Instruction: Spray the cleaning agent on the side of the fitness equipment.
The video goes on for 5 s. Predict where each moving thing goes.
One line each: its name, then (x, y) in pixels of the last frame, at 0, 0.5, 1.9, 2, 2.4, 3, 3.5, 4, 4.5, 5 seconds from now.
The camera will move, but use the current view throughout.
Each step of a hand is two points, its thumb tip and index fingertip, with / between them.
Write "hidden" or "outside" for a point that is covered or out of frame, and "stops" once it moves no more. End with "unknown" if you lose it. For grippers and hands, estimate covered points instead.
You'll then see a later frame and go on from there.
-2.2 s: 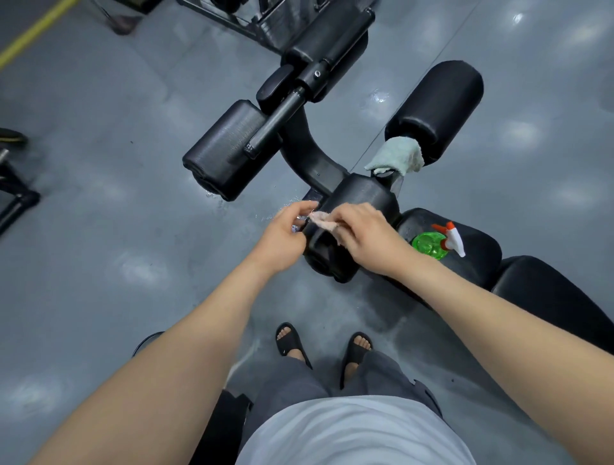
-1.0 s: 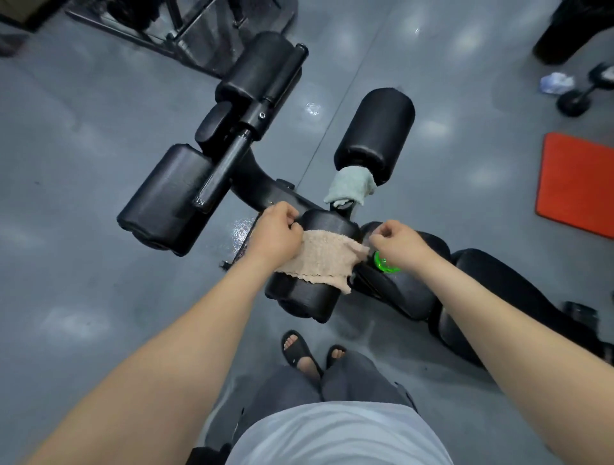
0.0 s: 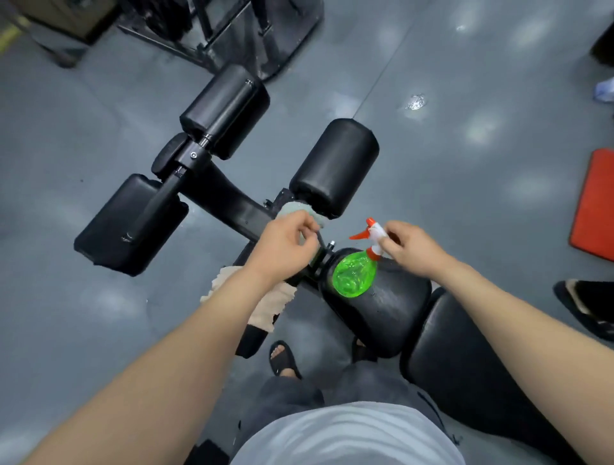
green spray bottle: (357, 268) (362, 199) (441, 216) (448, 226) (454, 215) (452, 233) (447, 213) (445, 236) (444, 245) (393, 265)
black cylindrical roller cushion: (336, 167) (336, 167) (343, 161) stops
left hand: (311, 234)/(316, 231) (371, 236)/(339, 206) (314, 187)/(317, 175) (317, 187)/(315, 170) (335, 179)/(306, 181) (306, 162)/(302, 159) (294, 162)/(284, 159) (296, 163)/(297, 159) (307, 160)/(302, 168) (295, 179)/(295, 177)
right hand: (378, 235)/(392, 246) (371, 161)/(368, 168) (409, 188)/(397, 183) (412, 198)/(395, 189) (423, 183)/(416, 184) (416, 201)/(408, 202) (418, 175)/(405, 170) (408, 204)/(388, 192) (409, 206)/(387, 194) (379, 243)/(385, 241)

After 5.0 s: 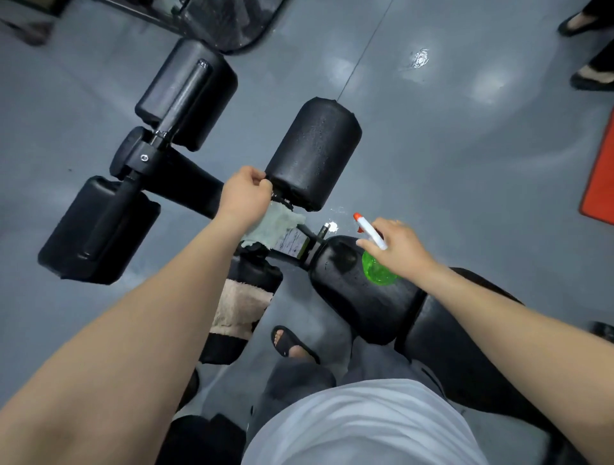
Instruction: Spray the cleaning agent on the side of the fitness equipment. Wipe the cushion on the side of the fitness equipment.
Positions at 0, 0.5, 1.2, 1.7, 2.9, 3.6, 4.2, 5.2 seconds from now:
green spray bottle: (378, 262) (351, 269) stops
pale green cloth: (272, 225) (272, 225) (272, 231) (287, 197) (351, 158) (342, 99) (322, 100) (292, 162)
left hand: (262, 179)/(263, 175) (247, 220)/(251, 210) (267, 229)/(262, 231) (272, 189)/(271, 174) (285, 169)/(270, 171) (281, 169)/(280, 172) (260, 173)/(260, 171) (259, 173)/(263, 178)
right hand: (359, 243)/(367, 240) (354, 268)/(360, 266) (353, 257)/(351, 243) (299, 189)/(304, 192) (351, 154)/(351, 156) (352, 111)/(345, 101) (334, 109)/(337, 112) (309, 169)/(305, 170)

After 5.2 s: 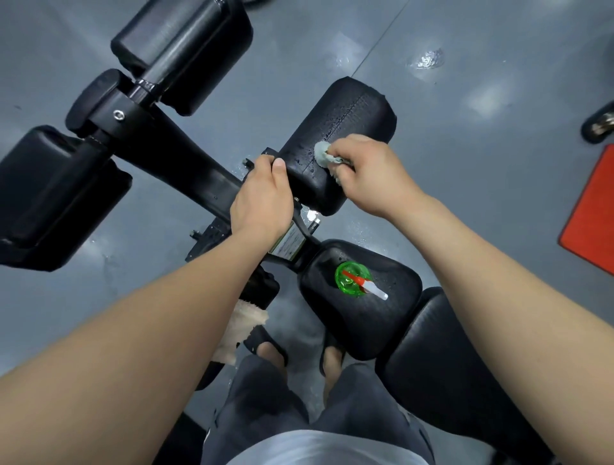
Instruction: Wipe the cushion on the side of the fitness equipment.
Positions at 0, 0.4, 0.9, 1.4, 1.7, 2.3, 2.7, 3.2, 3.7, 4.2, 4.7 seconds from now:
pale green cloth: (328, 156) (317, 171) (317, 166) (370, 112) (376, 100) (370, 89) (355, 114) (323, 160) (329, 144) (366, 94) (357, 125)
left hand: (274, 159)/(274, 165) (273, 159)/(274, 175) (273, 159)/(274, 170) (279, 161)/(275, 163) (279, 161)/(272, 160) (276, 164)/(273, 158) (275, 164)/(274, 156) (274, 161)/(267, 149) (274, 161)/(272, 155) (277, 162)/(277, 159) (277, 161)/(277, 159)
right hand: (337, 166)/(330, 165) (336, 179)/(321, 172) (323, 167)/(328, 168) (381, 118)/(375, 112) (384, 111)/(377, 105) (374, 90)/(367, 89) (364, 123)/(353, 121) (346, 171)/(317, 161) (352, 150)/(328, 140) (379, 102)/(369, 95) (359, 138)/(355, 107)

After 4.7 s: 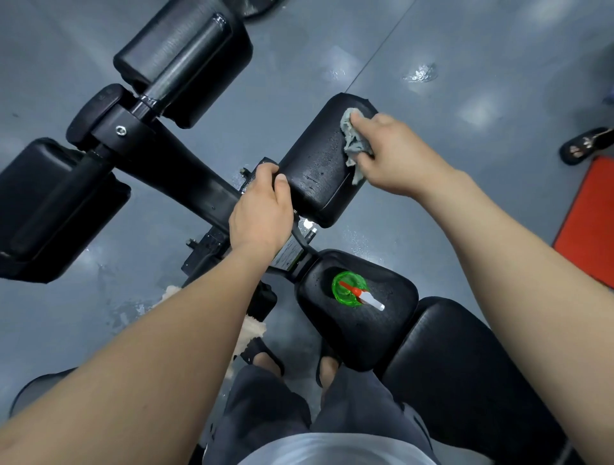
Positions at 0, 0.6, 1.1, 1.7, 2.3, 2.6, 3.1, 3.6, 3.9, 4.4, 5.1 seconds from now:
pale green cloth: (354, 141) (355, 118) (340, 162) (360, 125) (307, 183) (329, 165) (314, 189) (355, 157) (379, 135) (371, 137) (372, 119)
left hand: (276, 175)/(275, 173) (275, 176)/(276, 175) (273, 177)/(272, 168) (275, 179)/(273, 174) (274, 180)/(274, 174) (274, 181)/(274, 174) (274, 180)/(271, 168) (278, 184)/(275, 172) (284, 184)/(276, 171) (285, 184)/(278, 171) (279, 177)/(275, 172)
right hand: (356, 154)/(352, 123) (362, 118)/(356, 100) (353, 163)/(334, 147) (373, 153)/(368, 108) (316, 199)/(308, 182) (336, 175)/(327, 162) (326, 203)/(323, 194) (375, 174)/(364, 165) (388, 154)/(384, 131) (382, 157)/(372, 138) (395, 143)/(371, 120)

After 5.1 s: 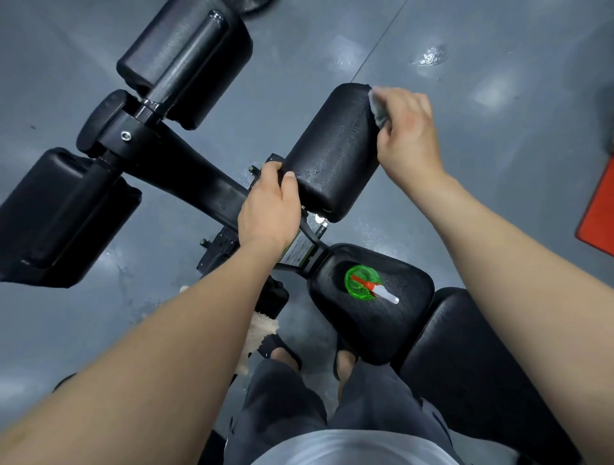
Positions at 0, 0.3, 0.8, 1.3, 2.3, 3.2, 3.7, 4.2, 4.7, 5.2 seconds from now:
pale green cloth: (378, 107) (374, 109) (364, 101) (384, 110) (363, 150) (335, 165) (352, 143) (369, 118) (363, 111) (383, 105)
right hand: (403, 131)/(376, 108) (398, 131)/(376, 111) (383, 112)/(359, 94) (404, 129)/(380, 105) (368, 162)/(365, 150) (333, 163)/(343, 156) (346, 137)/(365, 137) (373, 110)/(383, 115) (363, 118)/(372, 116) (383, 105)/(392, 108)

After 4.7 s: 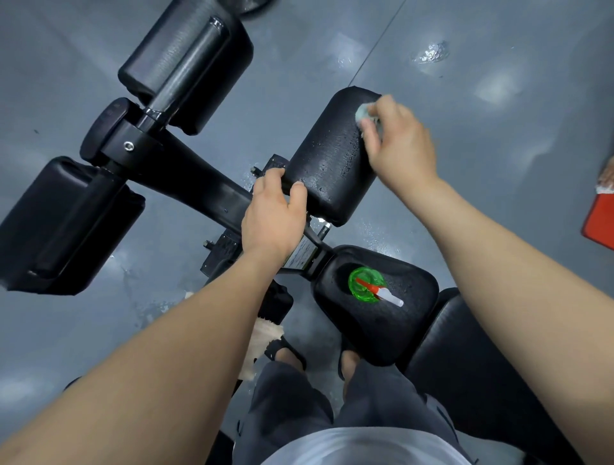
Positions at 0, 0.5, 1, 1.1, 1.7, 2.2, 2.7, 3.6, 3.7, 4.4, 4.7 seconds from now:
pale green cloth: (365, 115) (385, 108) (372, 121) (379, 101) (364, 137) (389, 104) (365, 112) (361, 157) (351, 168) (341, 166) (333, 194)
left hand: (293, 182)/(284, 171) (287, 180)/(282, 171) (291, 179)/(282, 170) (291, 179)/(283, 171) (293, 181)/(283, 173) (283, 181)/(284, 171) stops
right hand: (365, 122)/(373, 120) (385, 108)/(394, 111) (374, 127)/(379, 128) (385, 103)/(389, 105) (367, 146)/(374, 146) (394, 103)/(394, 106) (369, 119)/(367, 117) (356, 161)/(377, 163) (351, 181)/(367, 177) (345, 164)/(348, 148) (330, 186)/(341, 173)

